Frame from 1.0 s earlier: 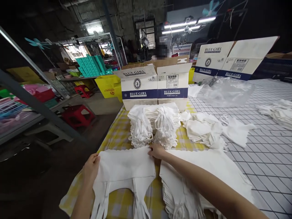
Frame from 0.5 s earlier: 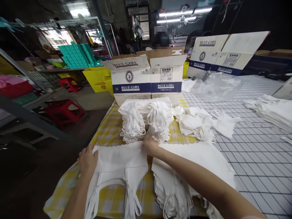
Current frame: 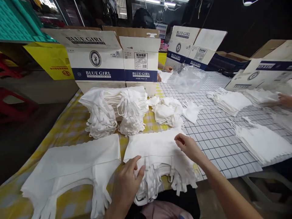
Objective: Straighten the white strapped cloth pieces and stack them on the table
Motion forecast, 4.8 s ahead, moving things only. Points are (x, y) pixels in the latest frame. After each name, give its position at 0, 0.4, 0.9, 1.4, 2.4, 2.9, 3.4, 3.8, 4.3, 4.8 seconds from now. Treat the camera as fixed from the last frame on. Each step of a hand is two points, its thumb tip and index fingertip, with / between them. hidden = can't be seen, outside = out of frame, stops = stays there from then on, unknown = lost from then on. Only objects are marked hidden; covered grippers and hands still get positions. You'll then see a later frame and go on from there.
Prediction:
white strapped cloth piece: (157, 149) (164, 149) (163, 148) (164, 141) (168, 143) (177, 156) (179, 157) (177, 154) (168, 150) (164, 148)
left hand: (142, 166)/(140, 158) (152, 167)/(151, 156) (144, 161)/(145, 156) (146, 146)/(147, 150) (140, 159)/(142, 152) (133, 189)/(138, 178) (135, 190)/(135, 182) (143, 191)/(144, 183) (136, 143)/(134, 141) (144, 136)/(142, 136)
right hand: (177, 141)/(175, 143) (175, 160)/(172, 155) (179, 162)/(173, 158) (180, 145)/(177, 148) (193, 153)/(191, 151) (211, 163)/(204, 156) (217, 180)/(203, 169) (211, 182)/(195, 171) (192, 139)/(189, 139) (180, 133)/(176, 134)

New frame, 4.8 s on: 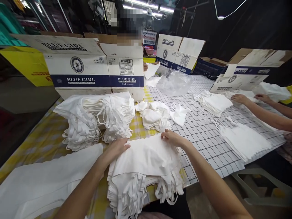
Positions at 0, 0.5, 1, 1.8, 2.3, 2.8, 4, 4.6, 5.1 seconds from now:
white strapped cloth piece: (145, 158) (144, 156) (144, 155) (143, 158) (163, 215) (146, 167) (145, 161) (143, 165) (141, 165)
left hand: (129, 145)/(128, 144) (120, 140)/(121, 142) (130, 145)/(127, 144) (112, 149)/(105, 156) (80, 190)/(80, 196) (116, 154)/(116, 157) (110, 190)/(115, 175) (107, 170)/(108, 164) (113, 158)/(110, 163)
right hand: (166, 138)/(162, 139) (166, 135)/(165, 137) (163, 140)/(164, 141) (173, 140)/(176, 141) (234, 167)/(228, 161) (171, 137)/(174, 139) (179, 161)/(174, 155) (174, 146)/(172, 147) (169, 147)/(172, 148)

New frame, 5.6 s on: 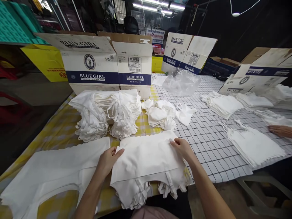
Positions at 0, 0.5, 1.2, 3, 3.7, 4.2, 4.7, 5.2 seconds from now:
white strapped cloth piece: (148, 161) (148, 158) (158, 157) (70, 174) (58, 171) (53, 173) (66, 164) (66, 164)
left hand: (123, 149)/(120, 154) (114, 148)/(113, 148) (110, 172)/(116, 171) (9, 171)/(17, 170) (62, 168)/(62, 154) (86, 177)/(92, 165) (127, 171)/(125, 172) (140, 174)/(136, 172)
right hand: (172, 142)/(178, 146) (184, 137)/(186, 139) (199, 162)/(202, 163) unknown

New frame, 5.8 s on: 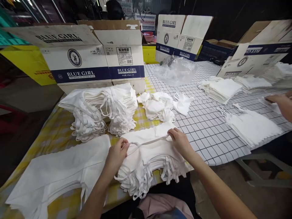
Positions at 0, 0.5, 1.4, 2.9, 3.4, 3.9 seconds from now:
white strapped cloth piece: (148, 135) (148, 133) (151, 145) (150, 143) (148, 142) (149, 137)
left hand: (129, 145)/(128, 147) (129, 138)/(130, 140) (125, 182)/(126, 172) (125, 138)/(121, 142) (123, 137)/(122, 138) (118, 130)/(118, 129)
right hand: (172, 134)/(168, 135) (169, 131)/(166, 132) (189, 151)/(187, 152) (173, 126)/(174, 128) (169, 125)/(169, 123) unknown

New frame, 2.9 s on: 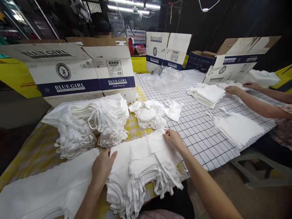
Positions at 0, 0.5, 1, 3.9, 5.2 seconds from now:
white strapped cloth piece: (142, 155) (141, 154) (140, 148) (55, 196) (48, 194)
white strapped cloth piece: hidden hidden hidden (150, 153) (142, 156)
left hand: (116, 151)/(113, 155) (114, 150)/(114, 151) (107, 143)/(107, 142) outside/(2, 196) (135, 175)/(137, 164)
right hand: (165, 135)/(166, 136) (161, 134)/(161, 131) unknown

